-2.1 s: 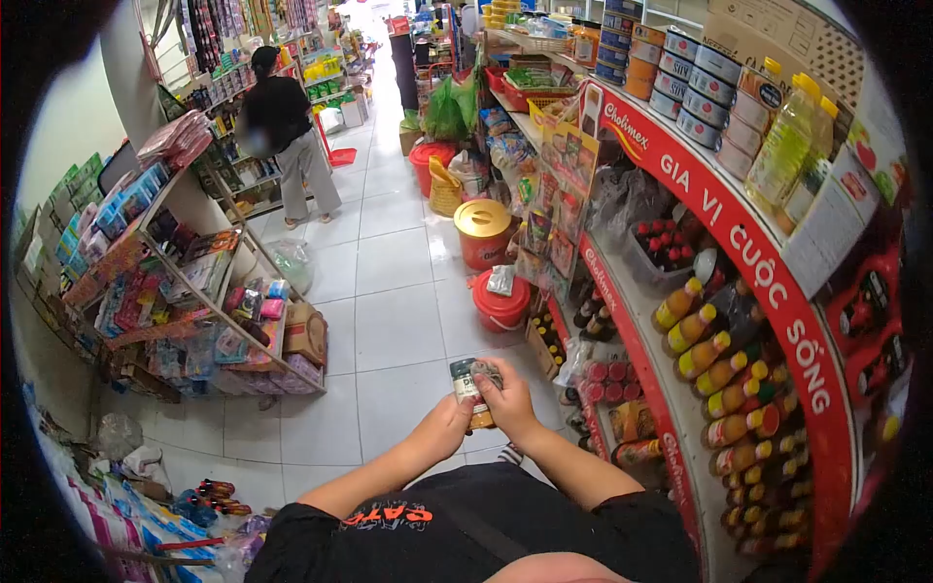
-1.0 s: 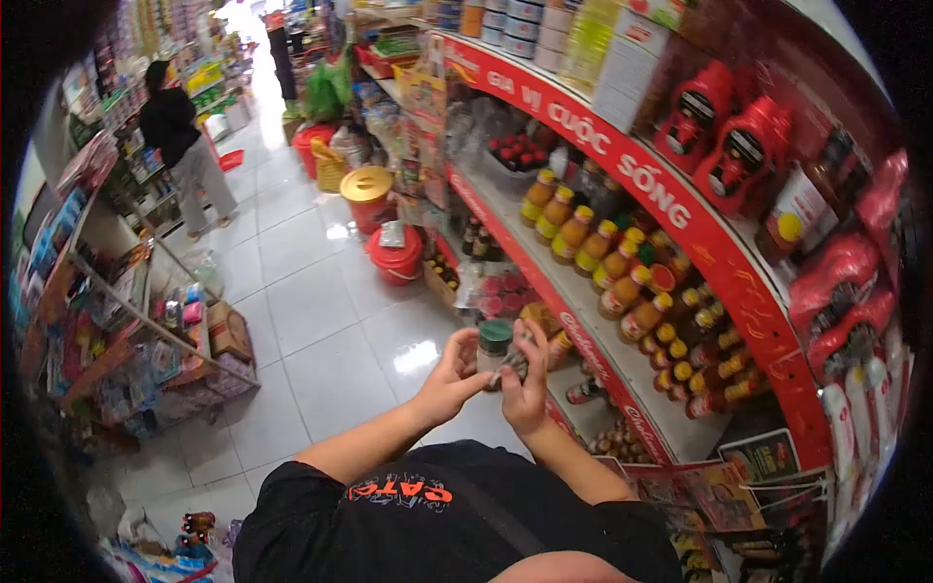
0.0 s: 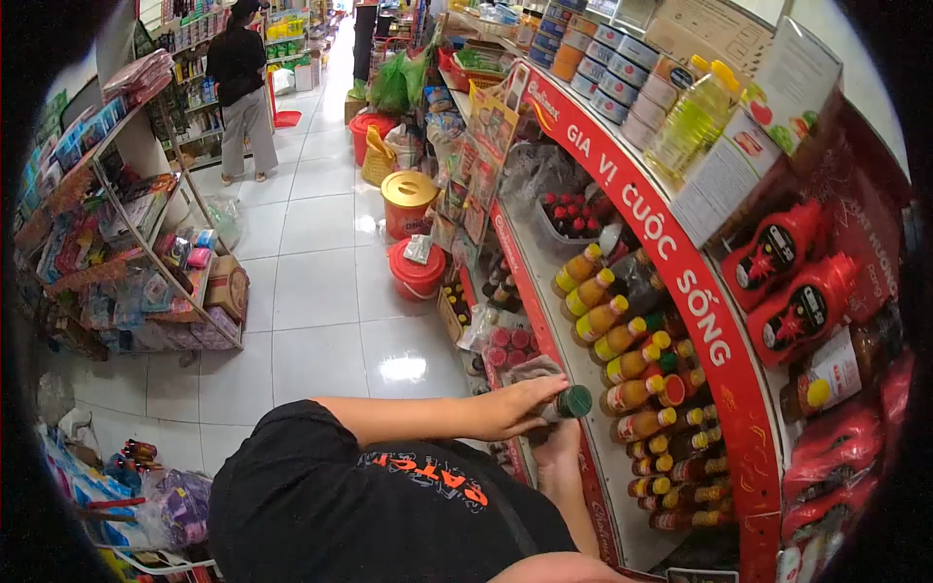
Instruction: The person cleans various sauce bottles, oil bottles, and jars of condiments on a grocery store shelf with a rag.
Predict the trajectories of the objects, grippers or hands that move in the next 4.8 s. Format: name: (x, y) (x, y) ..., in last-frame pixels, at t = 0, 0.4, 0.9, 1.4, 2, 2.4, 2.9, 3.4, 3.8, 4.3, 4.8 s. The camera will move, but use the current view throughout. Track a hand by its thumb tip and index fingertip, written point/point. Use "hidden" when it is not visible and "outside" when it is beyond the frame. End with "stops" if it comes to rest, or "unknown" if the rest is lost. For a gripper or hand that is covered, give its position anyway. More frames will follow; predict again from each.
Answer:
small spice jar with green lid: (564, 404) (510, 353) (511, 350) (537, 384) (539, 384) (618, 170) (697, 156) (693, 159) stops
grey cleaning rag: (534, 376) (495, 339) (506, 386) (543, 371) (517, 428) (540, 435) (551, 471) (549, 471) (545, 464) (553, 466) (634, 418)
oil bottle with yellow cap and green label: (688, 124) (688, 124) (688, 124) (688, 124) (688, 124) (688, 124) (688, 124) (688, 124) (687, 112) (602, 90) (639, 366)
left hand: (542, 424)/(567, 386) (499, 376)/(527, 335) (501, 376)/(524, 337) (520, 405)/(548, 367) (532, 408)/(552, 374) (618, 207)/(605, 140) (686, 175)/(686, 135) (669, 155)/(659, 129) (666, 160)/(649, 137) (651, 169)/(645, 127) (583, 422)/(625, 357)
right hand: (568, 395)/(549, 385) (528, 357)/(513, 351) (535, 359)/(518, 350) (555, 388)/(552, 379) (550, 402)/(539, 394) (568, 425)/(566, 417) (580, 468)/(577, 461) (581, 469)/(577, 461) (574, 460)/(567, 452) (581, 462)/(577, 455) (558, 447)/(594, 418)

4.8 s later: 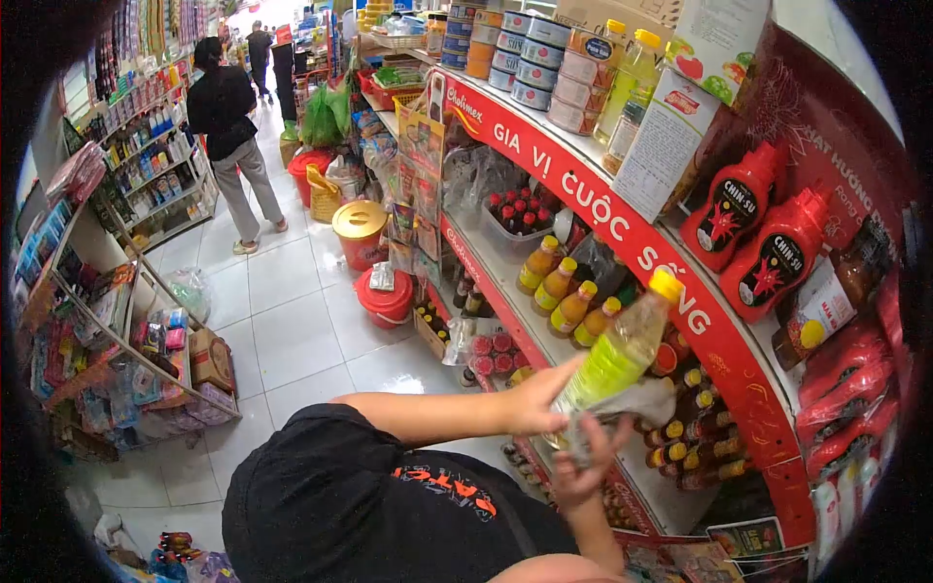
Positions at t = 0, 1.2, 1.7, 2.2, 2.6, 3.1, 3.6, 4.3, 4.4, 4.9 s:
grey cleaning rag: (624, 410) (607, 418) (590, 430) (621, 406) (599, 405) (614, 471) (615, 501) (574, 559) (544, 568) outside
oil bottle with yellow cap and green label: (615, 360) (622, 328) (635, 342) (608, 375) (607, 329) (534, 70) (576, 63) (591, 79) (590, 80) (660, 180)
left hand: (573, 427)/(600, 351) (572, 388)/(585, 312) (586, 404)/(617, 356) (588, 419)/(597, 350) (564, 367)/(568, 323) (565, 105)/(510, 65) (590, 94)/(553, 64) (595, 106)/(566, 73) (592, 107)/(566, 75) (588, 269)/(601, 235)
right hand: (554, 456)/(583, 419) (554, 460)/(581, 411) (565, 445)/(612, 406) (588, 432)/(622, 393) (529, 443)/(539, 409) (605, 474)/(616, 459) (608, 503)/(618, 489) (572, 554)/(579, 546) (542, 562)/(550, 555) outside

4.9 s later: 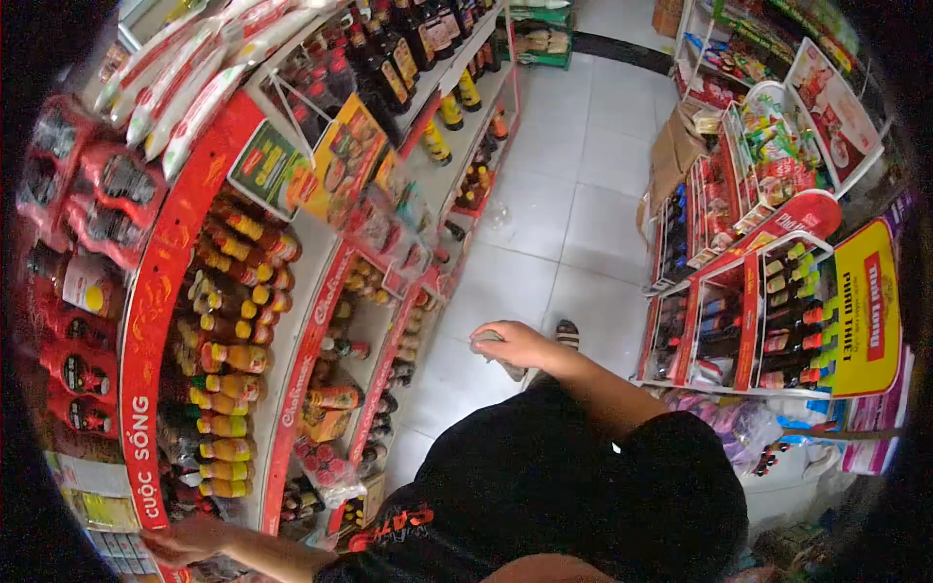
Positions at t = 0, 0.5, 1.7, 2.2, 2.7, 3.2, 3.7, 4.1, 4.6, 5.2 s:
grey cleaning rag: (499, 350) (656, 209) (631, 69) (587, 19) (556, 3) outside outside outside outside outside
left hand: (156, 527)/(141, 525) (530, 180)/(523, 170) (536, 17)/(529, 15) outside outside outside outside outside outside outside
right hand: (476, 347)/(474, 342) (654, 184)/(646, 186) (628, 60)/(627, 66) (582, 12)/(581, 16) outside/(549, 3) outside outside outside outside outside

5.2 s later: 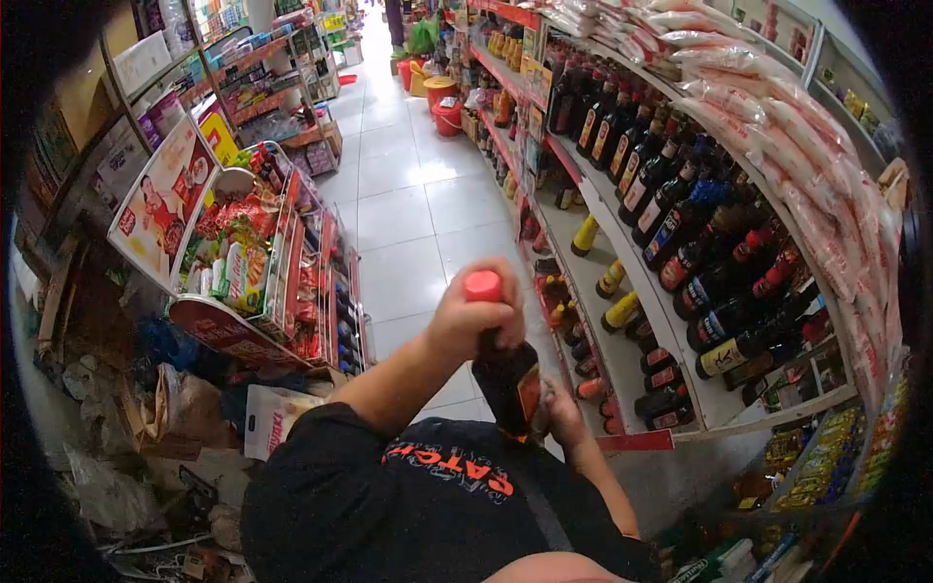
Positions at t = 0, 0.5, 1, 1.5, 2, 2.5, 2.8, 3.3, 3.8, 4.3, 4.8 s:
grey cleaning rag: (542, 411) (513, 385) (632, 396) (710, 364) (605, 371) (581, 381) (613, 362) (616, 356) (599, 403) (598, 352) (599, 374)
dark sauce bottle with red cap and red-yellow label: (504, 372) (550, 363) (608, 322) (625, 340) (598, 371) (584, 400) (581, 405) (605, 396) (578, 392) (631, 380) (625, 373)
left hand: (510, 311)/(502, 296) (587, 291)/(575, 226) (603, 424)/(583, 338) (605, 455)/(627, 386) (575, 406)/(604, 411) (570, 401)/(595, 419) (567, 408)/(590, 428) (580, 428)/(601, 443) (563, 408)/(590, 421) (594, 467)/(588, 400) (575, 478)/(580, 392)
right hand: (544, 400)/(523, 374) (557, 416)/(542, 362) (621, 384)/(633, 324) (715, 392)/(722, 335) (593, 431)/(594, 407) (588, 402)/(582, 394) (613, 356)/(608, 357) (659, 340)/(624, 341) (612, 387)/(595, 387) (656, 359)/(626, 345) (639, 402)/(616, 371)

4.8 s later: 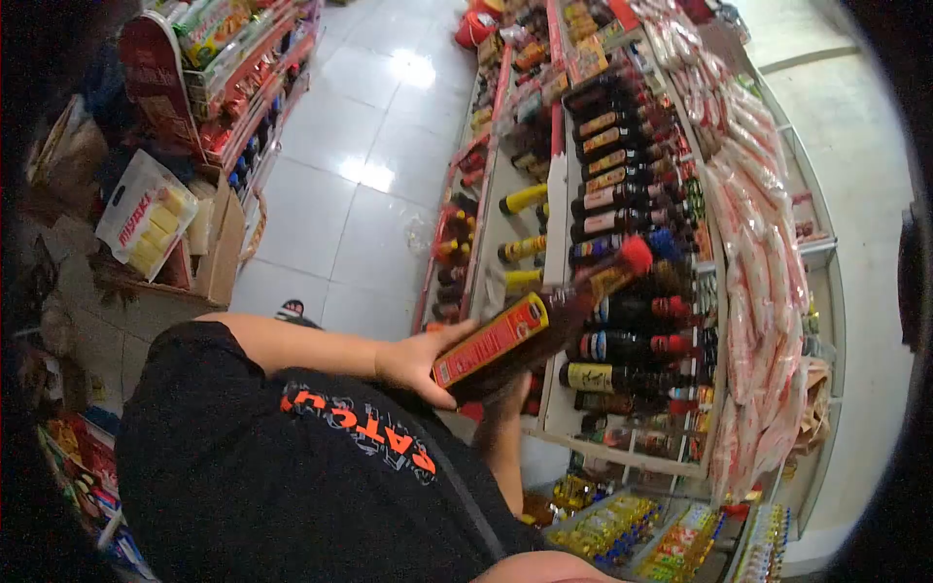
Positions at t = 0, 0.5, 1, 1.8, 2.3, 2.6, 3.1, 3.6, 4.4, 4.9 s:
grey cleaning rag: (508, 317) (498, 339) (552, 357) (517, 319) (471, 272) (457, 276) (436, 282) (472, 257) (498, 214) (498, 200)
dark sauce bottle with red cap and red-yellow label: (525, 332) (524, 384) (564, 394) (523, 349) (419, 231) (471, 246) (578, 315) (644, 391) (609, 408) (603, 413)
left hand: (451, 411)/(492, 323) (468, 388)/(486, 348) (516, 390)/(524, 381) (508, 327)/(508, 326) (447, 251)/(470, 288) (426, 243)/(440, 275) (447, 268)/(439, 283) (480, 242)/(475, 254) (506, 208)/(500, 217) (501, 195)/(494, 205)
right hand: (535, 366)/(518, 326) (591, 369)/(597, 356) (585, 377)/(593, 365) (612, 418)/(630, 404) (526, 353)/(559, 339) (546, 261)/(557, 261) (587, 358)/(599, 365) (649, 420)/(654, 427) (645, 427)/(640, 446) (638, 433)/(640, 444)

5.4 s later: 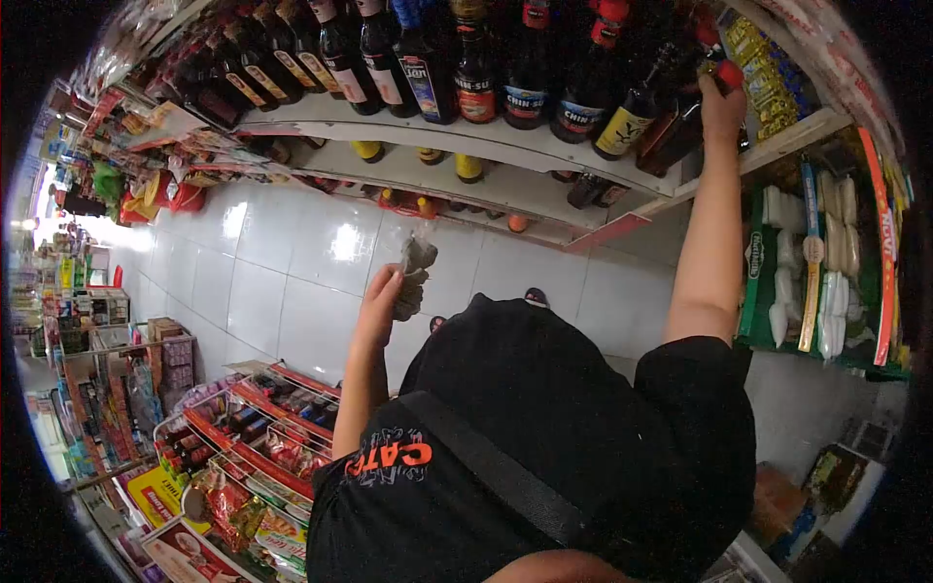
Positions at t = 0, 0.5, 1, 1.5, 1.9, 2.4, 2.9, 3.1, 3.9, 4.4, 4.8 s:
grey cleaning rag: (414, 277) (417, 276) (414, 277) (399, 277) (401, 280) (403, 280) (469, 241) (462, 299) (445, 330) (466, 310) (471, 286)
dark sauce bottle with red cap and red-yellow label: (676, 131) (678, 131) (679, 133) (665, 161) stops
dark bottle with black cap and pale yellow label: (631, 120) (631, 120) (631, 120) (631, 120) (633, 117) (634, 136) (494, 294) (495, 295) (482, 319) (500, 301) (494, 278)
left hand: (398, 273)/(411, 268) (402, 272)/(414, 267) (401, 271)/(415, 270) (387, 272)/(398, 269) (393, 275)/(402, 272) (402, 279)/(410, 276) (469, 244)/(480, 237) (459, 266)/(479, 258) (450, 247)/(489, 248) (457, 259)/(507, 262) (427, 222)/(462, 210)
right hand: (696, 71)/(709, 71) (697, 71)/(718, 71) (702, 77)/(739, 80) (673, 79)/(712, 67) (645, 66)/(691, 50) (639, 112)/(662, 90) (484, 311)/(491, 291) (469, 306)/(472, 288) (461, 334)/(462, 309) (472, 309)/(477, 299) (467, 300)/(468, 265)

